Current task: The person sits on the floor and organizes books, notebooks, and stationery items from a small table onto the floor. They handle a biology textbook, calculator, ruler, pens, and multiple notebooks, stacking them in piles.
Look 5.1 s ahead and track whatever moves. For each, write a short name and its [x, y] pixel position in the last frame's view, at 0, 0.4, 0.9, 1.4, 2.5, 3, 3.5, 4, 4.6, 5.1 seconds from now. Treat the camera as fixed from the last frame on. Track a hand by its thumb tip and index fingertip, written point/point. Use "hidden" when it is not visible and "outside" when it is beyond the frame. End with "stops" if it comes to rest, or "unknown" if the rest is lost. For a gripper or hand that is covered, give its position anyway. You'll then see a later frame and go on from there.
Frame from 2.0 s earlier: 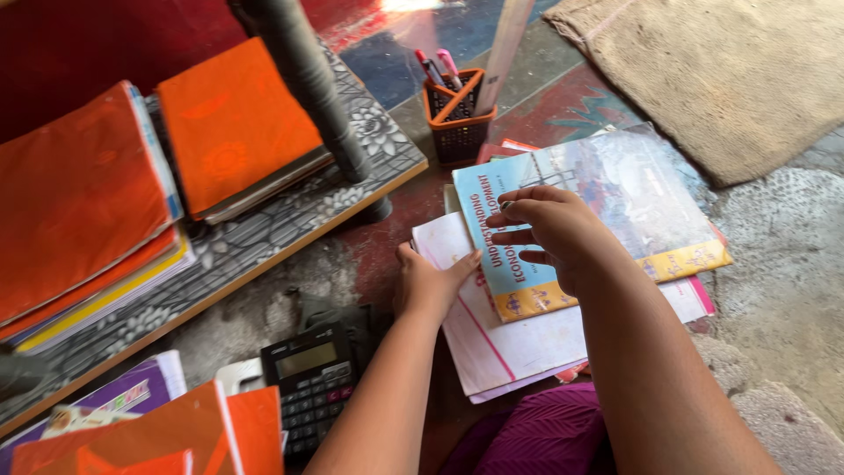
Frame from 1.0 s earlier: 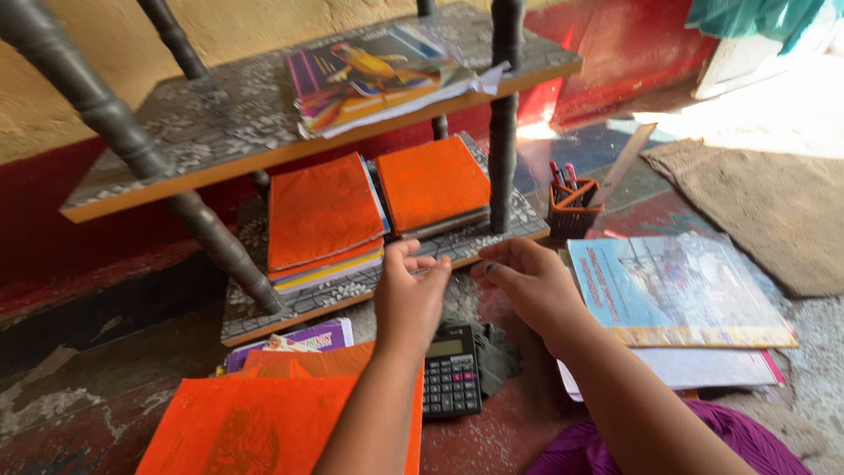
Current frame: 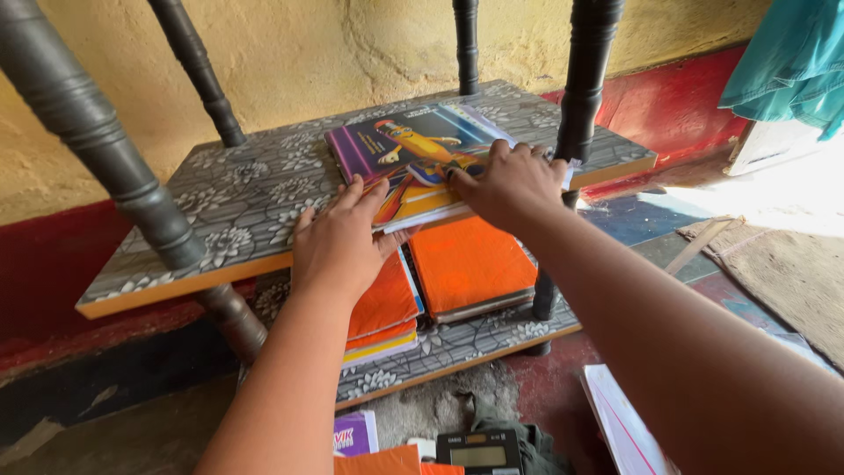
cartoon pencil notebook: [425, 158] [420, 164] [422, 178] [455, 214] [434, 191] [607, 310] [695, 421] outside stops
left hand: [415, 230]/[382, 176] [408, 235]/[381, 196] [386, 250]/[378, 218] [451, 306]/[451, 289] [456, 273]/[399, 257] [434, 308]/[463, 291] [627, 414]/[592, 405] [583, 335]/[536, 326] [417, 226]/[412, 230] [417, 236]/[407, 241]
right hand: [446, 174]/[505, 154] [476, 182]/[515, 157] [510, 180]/[527, 156] [529, 261]/[530, 251] [496, 249]/[523, 196] [758, 355]/[770, 319] [815, 433]/[839, 401] [743, 389]/[744, 346] [622, 310]/[622, 269] [519, 240]/[526, 210]

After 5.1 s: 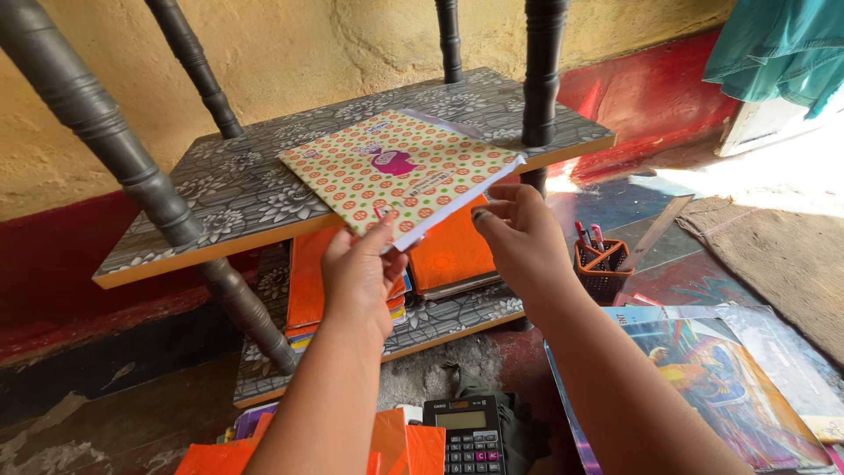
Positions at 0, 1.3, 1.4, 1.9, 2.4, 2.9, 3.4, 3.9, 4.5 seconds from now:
orange-dotted cream notebook: [400, 169] [615, 365] [647, 370] [695, 386] [680, 383] stops
plain orange covered notebook: [310, 280] [310, 280] [310, 280] [310, 280] [310, 280] [310, 280] [310, 280] [338, 258] [331, 263]
left hand: [389, 215]/[381, 221] [507, 391]/[488, 360] [540, 393]/[520, 359] [588, 379]/[559, 329] [505, 375]/[488, 347] [350, 375]/[346, 353] [328, 358]/[325, 343] [323, 361]/[322, 347] [317, 359]/[324, 344]
right hand: [481, 217]/[490, 190] [713, 369]/[730, 326] [750, 370]/[770, 331] [775, 379]/outside [610, 353]/[631, 320] [448, 397]/[448, 362] [367, 323]/[350, 271] [396, 298]/[409, 276] [378, 293]/[407, 276]

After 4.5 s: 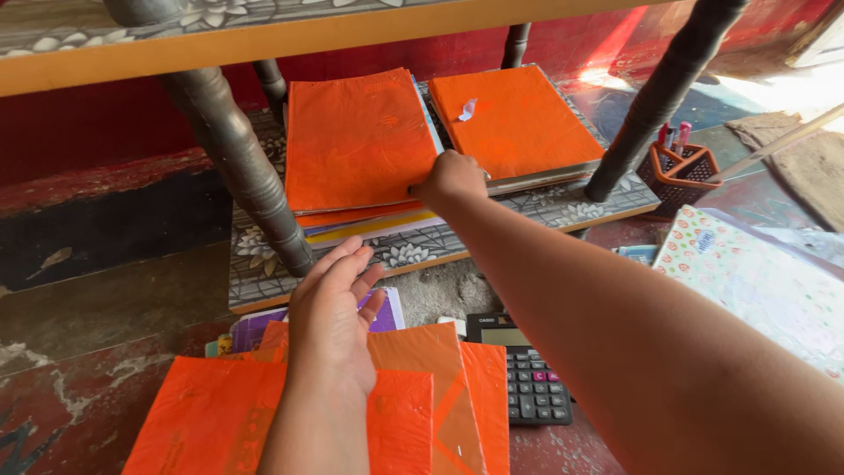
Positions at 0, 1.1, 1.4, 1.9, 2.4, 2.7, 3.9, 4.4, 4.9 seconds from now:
plain orange covered notebook: [359, 141] [414, 172] [484, 209] [726, 284] [763, 297] outside stops
blue Classmate graph book: hidden [344, 142] [344, 142] [344, 142] [344, 142] [344, 142] [360, 144] [384, 171] [542, 221]
left hand: [361, 255]/[360, 239] [357, 261]/[355, 245] [379, 266]/[372, 254] [431, 274]/[423, 263] [436, 282]/[428, 274] [437, 284]/[427, 274] [416, 214]/[386, 168] [430, 209]/[426, 207] [641, 297]/[628, 285]
right hand: [409, 192]/[443, 176] [455, 222]/[453, 218] [563, 235]/[558, 228] [799, 238]/[796, 221] outside [717, 246]/[724, 218] [584, 236]/[569, 210] [591, 214]/[565, 202] [598, 232]/[599, 216]

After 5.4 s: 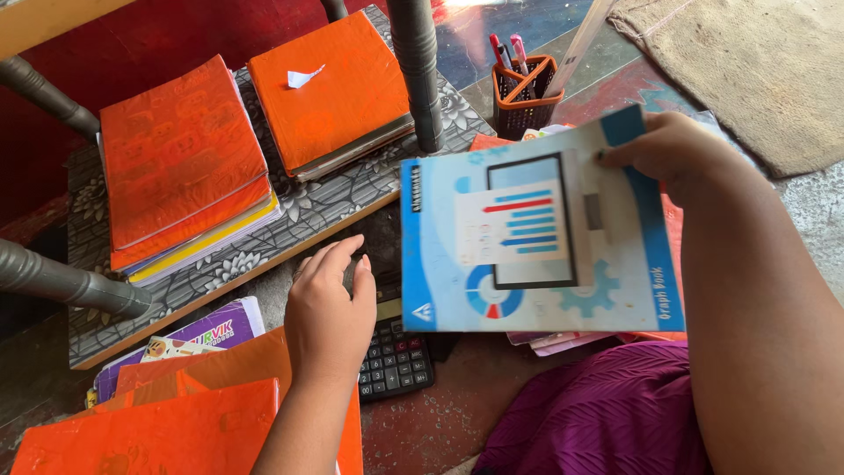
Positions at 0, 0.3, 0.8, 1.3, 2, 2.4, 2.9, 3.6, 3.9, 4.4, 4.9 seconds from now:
mottled orange covered notebook: [182, 152] [182, 152] [182, 152] [152, 139] [174, 157] [206, 153] [253, 155] [408, 236] [531, 216] [648, 218] [648, 218]
left hand: [364, 260]/[360, 241] [357, 266]/[349, 243] [223, 262]/[191, 243] [163, 197]/[99, 198] [205, 242]/[160, 241] [165, 236]/[140, 245] [191, 241]/[186, 249] [260, 262]/[251, 256] [403, 246]/[380, 239] [470, 236]/[462, 249] [297, 224]/[281, 218]
right hand: [603, 160]/[598, 141] [645, 166]/[672, 121] [434, 194]/[423, 169] [234, 195]/[238, 146] [261, 173]/[262, 148] [297, 177]/[302, 171] [302, 200]/[310, 183] [537, 194]/[527, 182] [648, 163]/[655, 135] [582, 143]/[585, 115] [429, 205]/[417, 183]

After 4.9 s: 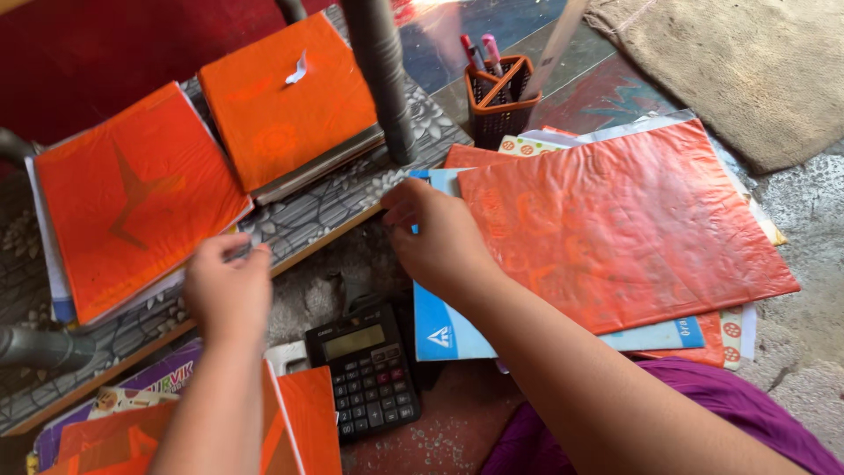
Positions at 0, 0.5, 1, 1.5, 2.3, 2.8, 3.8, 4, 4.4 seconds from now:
orange notebook with star mark: [139, 198] [139, 188] [140, 194] [163, 239] [233, 267] [425, 249] [548, 249] stops
blue and white assignment notebook: [48, 244] [48, 244] [48, 244] [48, 244] [48, 244] [48, 244] [48, 244] [48, 244] [123, 194]
left hand: [261, 250]/[243, 244] [158, 271]/[143, 259] [161, 267]/[151, 267] [226, 294]/[229, 284] [137, 340]/[135, 330] [277, 308]/[245, 305] [349, 256]/[332, 252] [254, 234]/[215, 220] [220, 235]/[179, 204]
right hand: [400, 225]/[386, 202] [289, 238]/[279, 229] [268, 245]/[261, 237] [270, 227]/[304, 219] [330, 265]/[356, 218] [532, 201]/[533, 152] [444, 194]/[434, 157] [393, 218]/[376, 185] [398, 215]/[379, 190]

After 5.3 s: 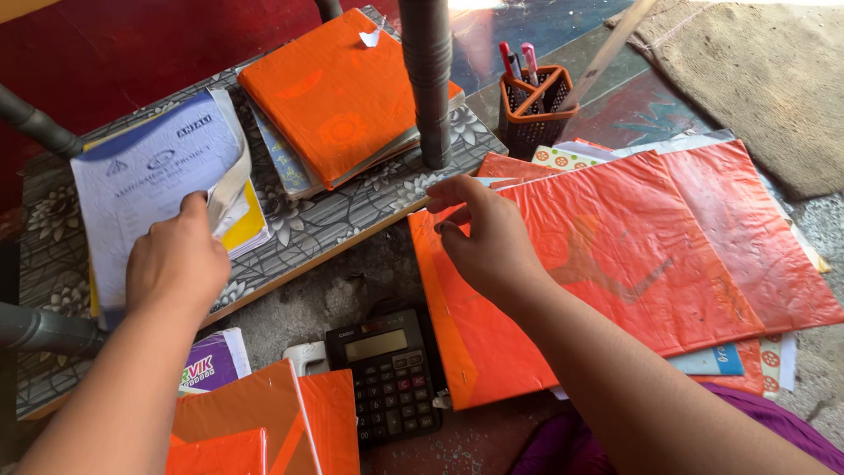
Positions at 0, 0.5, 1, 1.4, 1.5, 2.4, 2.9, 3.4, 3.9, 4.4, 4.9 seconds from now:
blue and white assignment notebook: [158, 198] [265, 270] [443, 227] [610, 223] [609, 227] [642, 225] stops
yellow 50% off notebook: [241, 224] [241, 224] [241, 224] [241, 224] [241, 224] [184, 191] [172, 191] [203, 188] [272, 271] [535, 258] [633, 226]
left hand: [208, 241]/[199, 208] [365, 237]/[327, 198] [456, 201]/[412, 171] [477, 220]/[452, 202] [476, 218]/[453, 200] [293, 228]/[231, 203] [234, 235]/[227, 221] [266, 211]/[241, 199] [354, 217]/[331, 179] [495, 162]/[427, 117] [497, 231]/[455, 201]
right hand: [449, 228]/[437, 195] [367, 299]/[375, 222] [527, 190]/[524, 124] [746, 161]/[741, 113] [736, 155]/[730, 111] [421, 219]/[411, 196] [442, 209]/[429, 191] [448, 205]/[436, 186] [368, 306]/[374, 228] [542, 186]/[529, 136] [742, 193]/[742, 172]

